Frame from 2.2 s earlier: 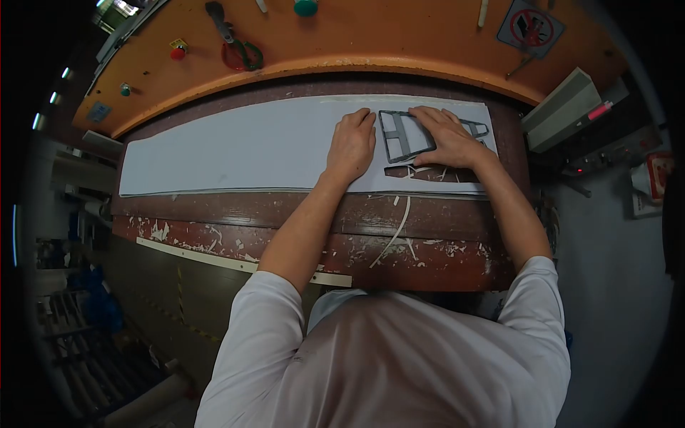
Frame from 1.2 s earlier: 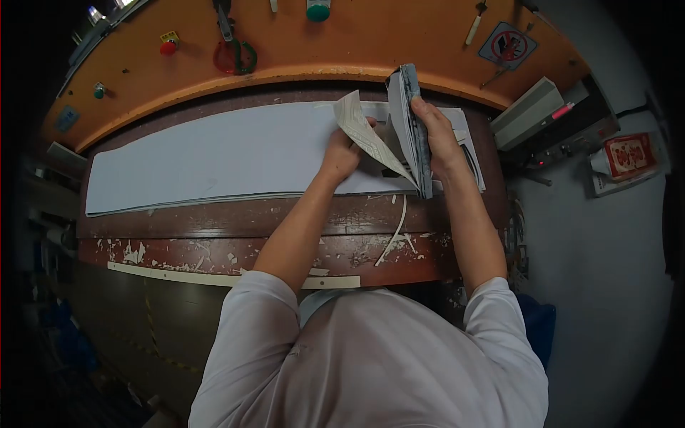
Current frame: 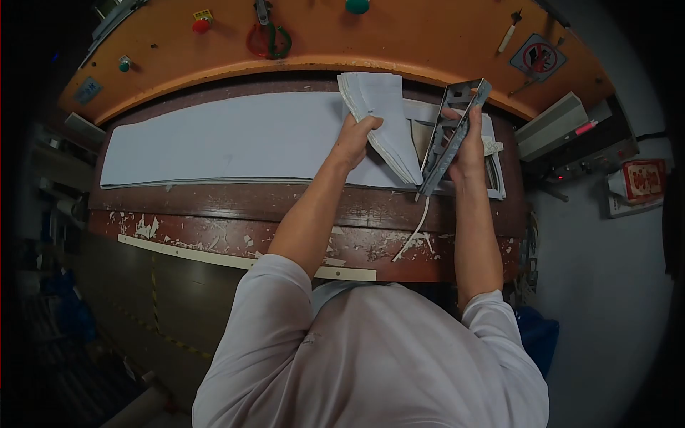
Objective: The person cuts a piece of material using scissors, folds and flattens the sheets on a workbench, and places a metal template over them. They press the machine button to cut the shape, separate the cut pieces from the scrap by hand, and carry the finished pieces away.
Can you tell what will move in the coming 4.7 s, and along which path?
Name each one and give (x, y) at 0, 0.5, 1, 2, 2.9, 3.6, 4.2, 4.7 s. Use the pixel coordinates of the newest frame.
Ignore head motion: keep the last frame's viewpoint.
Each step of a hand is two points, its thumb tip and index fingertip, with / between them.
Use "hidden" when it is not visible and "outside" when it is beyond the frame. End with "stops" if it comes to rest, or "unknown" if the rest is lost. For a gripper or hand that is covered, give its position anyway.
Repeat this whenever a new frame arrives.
metal cutting template: (452, 134) (511, 196) (510, 190) stops
stack of white tapered cut pieces: (383, 120) (384, 118) (380, 119) (381, 120) (380, 120) (371, 126) (481, 189) (518, 369)
cream patterned cut piece: (430, 140) (430, 140) (438, 144) (440, 150) (441, 154) (401, 131) (463, 215) (524, 373)
left hand: (379, 119)/(381, 109) (380, 119)/(381, 105) (378, 117)/(379, 107) (379, 116)/(377, 106) (378, 116)/(377, 106) (372, 102)/(379, 103) (389, 107)/(400, 111) (386, 125)/(363, 103)
right hand: (477, 108)/(443, 114) (513, 171)/(522, 186) (442, 152)/(449, 134) (436, 163)/(443, 128) (437, 160)/(447, 132) (393, 112)/(392, 112) (478, 216)/(481, 202) (529, 367)/(526, 384)

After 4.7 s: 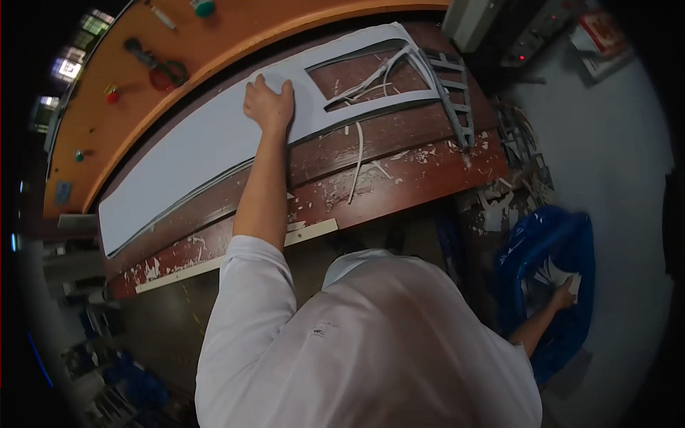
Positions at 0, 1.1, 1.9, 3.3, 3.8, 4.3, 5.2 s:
metal cutting template: (452, 91) (452, 91) (455, 92) (486, 85) (458, 68) hidden hidden
white scrap sheet with cutout: hidden (303, 96) (303, 96) (296, 72) (239, 252) (216, 353) (193, 390)
left hand: (289, 83)/(262, 77) (293, 110)/(253, 111) (279, 124)/(267, 103) (300, 99)/(268, 76) (240, 299)/(225, 260) (238, 380)/(222, 356) (208, 393)/(209, 388)
right hand: (570, 275)/(574, 294) (506, 151)/(503, 140) (460, 84)/(460, 75) (502, 96)/(496, 98) (485, 82)/(474, 86) (385, 137)/(379, 121) (200, 379)/(198, 374)

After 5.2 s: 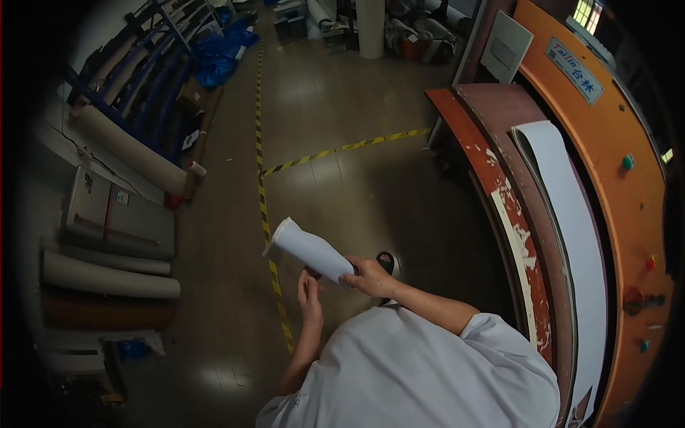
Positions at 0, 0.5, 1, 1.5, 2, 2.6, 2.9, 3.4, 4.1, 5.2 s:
white scrap sheet with cutout: (311, 251) (347, 111) (364, 59) (420, 40) (460, 39) hidden hidden hidden hidden hidden
left hand: (310, 278)/(308, 268) (312, 257)/(313, 263) (286, 118)/(284, 124) (315, 104)/(311, 109) (342, 52)/(339, 57) (374, 21)/(375, 22) outside outside outside (522, 262)/(538, 264)
right hand: (343, 277)/(343, 263) (361, 122)/(364, 124) (370, 67)/(373, 73) (422, 47)/(424, 52) (435, 52)/(437, 56) (408, 66)/(408, 71) outside outside outside (391, 315)/(388, 320)

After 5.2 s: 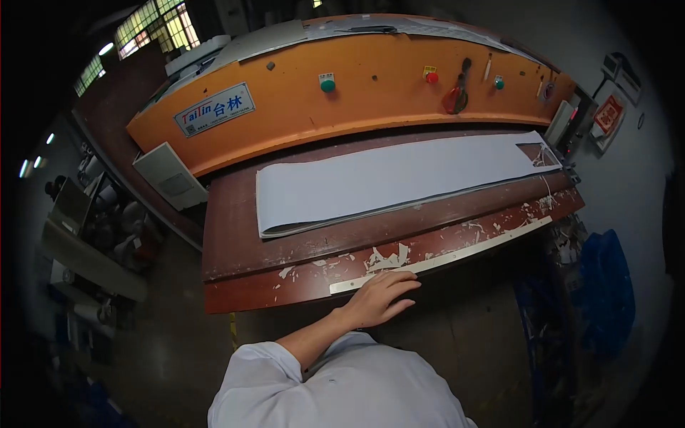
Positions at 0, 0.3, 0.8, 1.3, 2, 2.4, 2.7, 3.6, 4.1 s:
left hand: (410, 303)/(417, 284) (378, 231)/(372, 211) (310, 204)/(297, 190) (299, 235)/(279, 225) (414, 398)/(421, 400) (393, 403)/(396, 402) (393, 398)/(394, 397) (425, 373)/(417, 372) (491, 387)/(485, 381)
right hand: (421, 373)/(424, 373) (446, 331)/(445, 338) (448, 213)/(442, 207) (409, 247)/(398, 245) (411, 329)/(401, 327) (444, 327)/(447, 317) (440, 336)/(447, 328) (468, 422)/(459, 422) outside

